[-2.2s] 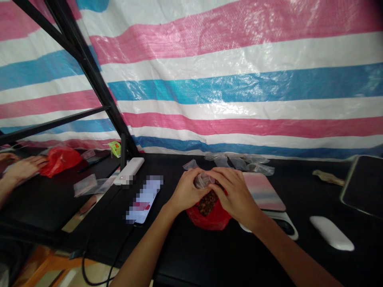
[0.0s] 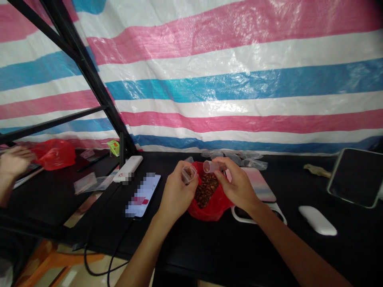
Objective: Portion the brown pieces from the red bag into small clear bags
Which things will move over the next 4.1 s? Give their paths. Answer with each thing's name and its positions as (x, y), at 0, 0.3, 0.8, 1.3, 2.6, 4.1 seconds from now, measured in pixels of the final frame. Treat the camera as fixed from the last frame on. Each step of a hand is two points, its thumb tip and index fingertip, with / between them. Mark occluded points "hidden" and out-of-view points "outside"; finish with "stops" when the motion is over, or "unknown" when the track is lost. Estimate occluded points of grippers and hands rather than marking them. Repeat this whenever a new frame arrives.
small clear zip bag: (188, 174) (204, 171) (186, 164) (188, 172) (197, 172) (191, 170)
small clear plastic scoop cup: (211, 167) (212, 165) (208, 175) (204, 186) (206, 168) (208, 185)
left hand: (196, 175)/(193, 173) (213, 173)/(210, 170) (190, 165)/(188, 164) (194, 175)/(188, 178) (203, 173)/(202, 170) (195, 173)/(195, 171)
right hand: (216, 172)/(212, 163) (220, 169)/(211, 162) (214, 177)/(207, 172) (211, 188)/(202, 184) (211, 173)/(205, 163) (216, 185)/(203, 179)

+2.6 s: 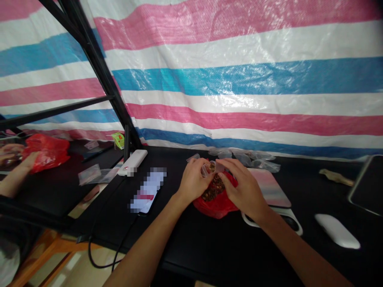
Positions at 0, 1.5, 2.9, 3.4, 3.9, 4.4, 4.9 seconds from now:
small clear zip bag: (205, 170) (199, 168) (196, 167) (183, 159) (198, 165) (217, 171) (256, 171)
small clear plastic scoop cup: (217, 167) (217, 185) (217, 194) (218, 193) (216, 185) (213, 179) (210, 173)
red plastic bag of brown pieces: (215, 195) (215, 195) (210, 208) (210, 206) (212, 204) (212, 208) (216, 194)
left hand: (212, 171)/(211, 168) (202, 171)/(203, 168) (198, 171)/(196, 168) (189, 160)/(186, 161) (214, 168)/(207, 168) (224, 189)/(218, 158) (201, 170)/(205, 165)
right hand: (222, 172)/(216, 162) (225, 185)/(212, 178) (225, 192)/(217, 190) (230, 193)/(217, 188) (222, 182)/(212, 172) (220, 175)/(217, 166) (253, 171)/(250, 173)

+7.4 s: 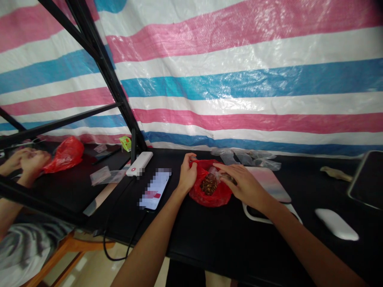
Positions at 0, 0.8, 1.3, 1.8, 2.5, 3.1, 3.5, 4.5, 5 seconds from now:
small clear zip bag: (223, 176) (225, 176) (256, 177) (259, 181) (259, 181) (258, 179) (258, 176) (227, 178) (229, 178)
left hand: (195, 163)/(196, 156) (194, 166)/(197, 159) (194, 165)/(198, 161) (191, 164)/(195, 160) (192, 164)/(195, 161) (190, 161)/(194, 162) (192, 162)/(197, 163) (199, 166)/(203, 166) (198, 165)/(202, 166)
right hand: (221, 177)/(213, 165) (224, 174)/(217, 157) (259, 169)/(244, 158) (235, 202)/(229, 206) (223, 201)/(217, 202) (261, 174)/(245, 162) (255, 182)/(247, 165) (225, 180)/(216, 169) (225, 178)/(217, 169)

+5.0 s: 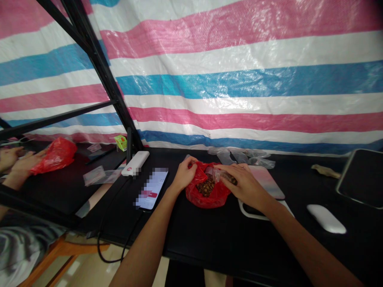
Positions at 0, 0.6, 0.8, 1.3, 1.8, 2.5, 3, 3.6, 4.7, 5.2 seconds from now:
small clear zip bag: (226, 177) (252, 171) (250, 171) (262, 172) (262, 172) (262, 172) (257, 171) (254, 170) (216, 173) (215, 171)
left hand: (196, 164)/(200, 165) (192, 161)/(195, 162) (190, 161)/(193, 161) (191, 161)/(194, 162) (191, 161)/(194, 162) (190, 161)/(193, 162) (189, 161)/(192, 161) (182, 157)/(187, 156) (214, 164)/(213, 167) (210, 163)/(211, 166)
right hand: (222, 177)/(214, 168) (254, 167)/(242, 161) (247, 172)/(237, 169) (235, 189)/(230, 187) (228, 180)/(223, 179) (222, 178)/(211, 170) (241, 177)/(223, 164) (246, 173)/(242, 157) (226, 167)/(226, 171) (226, 169)/(225, 172)

